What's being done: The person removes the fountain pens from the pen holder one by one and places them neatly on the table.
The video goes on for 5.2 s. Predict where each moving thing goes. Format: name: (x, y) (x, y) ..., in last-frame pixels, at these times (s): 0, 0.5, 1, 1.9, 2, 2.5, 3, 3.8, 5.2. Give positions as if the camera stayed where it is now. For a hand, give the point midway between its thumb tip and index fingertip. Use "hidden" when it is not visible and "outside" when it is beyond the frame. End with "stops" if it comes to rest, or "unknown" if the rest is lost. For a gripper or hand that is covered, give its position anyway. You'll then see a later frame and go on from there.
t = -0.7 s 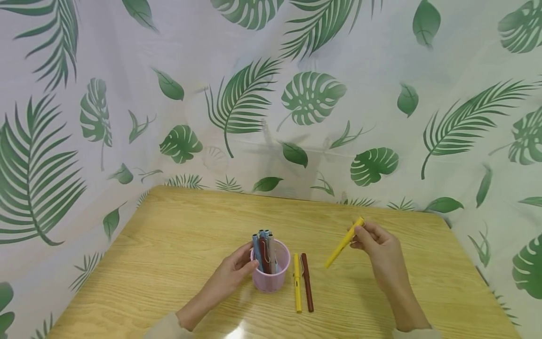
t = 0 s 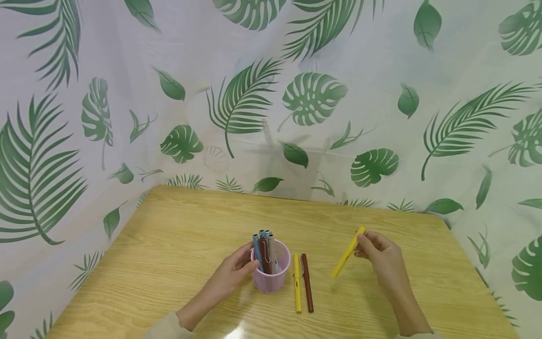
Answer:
yellow fountain pen: (348, 252) (342, 264) (336, 272) (325, 281) (325, 281) (320, 281) (320, 284) (315, 295) (315, 295)
right hand: (356, 230) (348, 238) (342, 243) (331, 250) (330, 250) (324, 251) (323, 254) (323, 247) (285, 233)

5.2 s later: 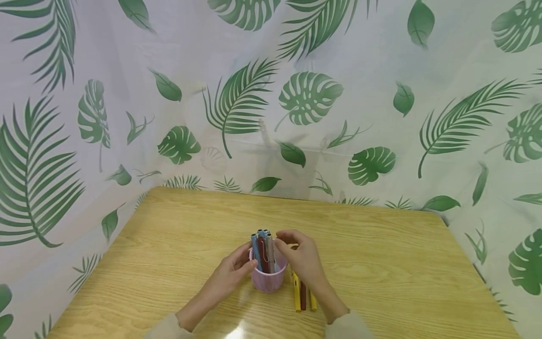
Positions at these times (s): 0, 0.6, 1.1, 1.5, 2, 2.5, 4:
gray fountain pen: (271, 256) (271, 257) (273, 257) (281, 252) (283, 249) (289, 248) (298, 244)
right hand: (283, 232) (276, 236) (279, 236) (288, 234) (294, 229) (300, 225) (314, 222)

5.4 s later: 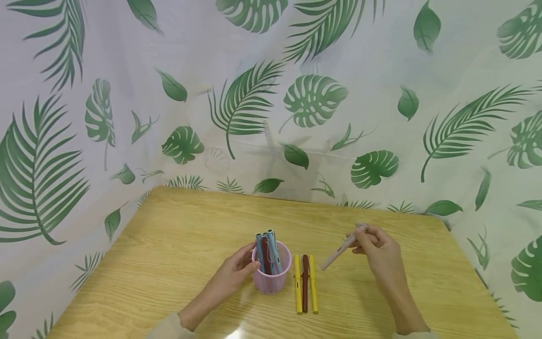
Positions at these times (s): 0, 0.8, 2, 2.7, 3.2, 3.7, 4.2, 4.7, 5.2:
gray fountain pen: (344, 248) (341, 266) (336, 280) (332, 284) (329, 285) (327, 290) stops
right hand: (356, 224) (347, 238) (338, 250) (334, 253) (331, 253) (330, 255) (329, 248) (316, 237) (298, 230)

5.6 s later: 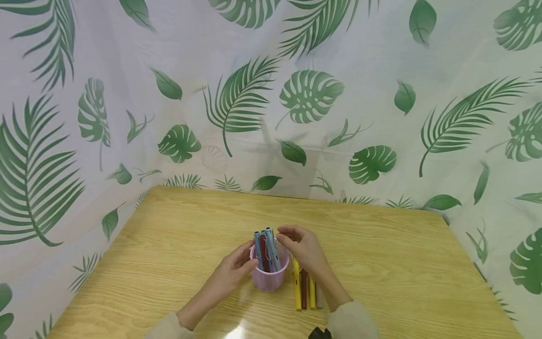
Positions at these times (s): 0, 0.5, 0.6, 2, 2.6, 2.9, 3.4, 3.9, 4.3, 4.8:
light blue fountain pen: (273, 249) (273, 249) (273, 249) (278, 244) (289, 239) (294, 237) (301, 235) (308, 233) (314, 234) (333, 237)
right hand: (286, 227) (279, 229) (278, 229) (288, 225) (304, 222) (311, 220) (319, 219) (327, 218) (332, 218) (348, 222)

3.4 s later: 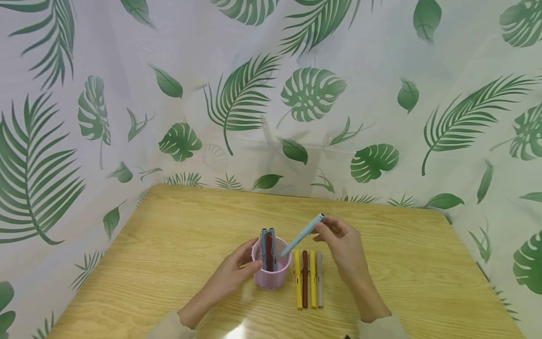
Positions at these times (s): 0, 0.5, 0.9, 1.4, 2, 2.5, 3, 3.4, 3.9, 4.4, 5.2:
light blue fountain pen: (302, 234) (310, 233) (317, 233) (336, 237) (348, 250) (345, 261) (338, 271) (334, 275) (331, 280) (329, 281) (323, 288)
right hand: (320, 219) (329, 217) (334, 218) (350, 221) (359, 228) (355, 235) (348, 242) (345, 245) (339, 249) stops

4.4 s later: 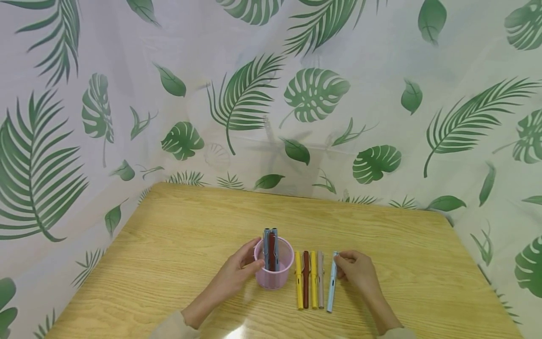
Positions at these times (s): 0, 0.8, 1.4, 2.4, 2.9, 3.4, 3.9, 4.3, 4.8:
slate blue fountain pen: (276, 249) (276, 249) (276, 249) (276, 249) (276, 249) (276, 249) (285, 248) (290, 247) (295, 243)
right hand: (339, 250) (339, 247) (323, 234) (290, 226) (282, 228) (280, 230) (293, 226) (302, 224) (311, 221)

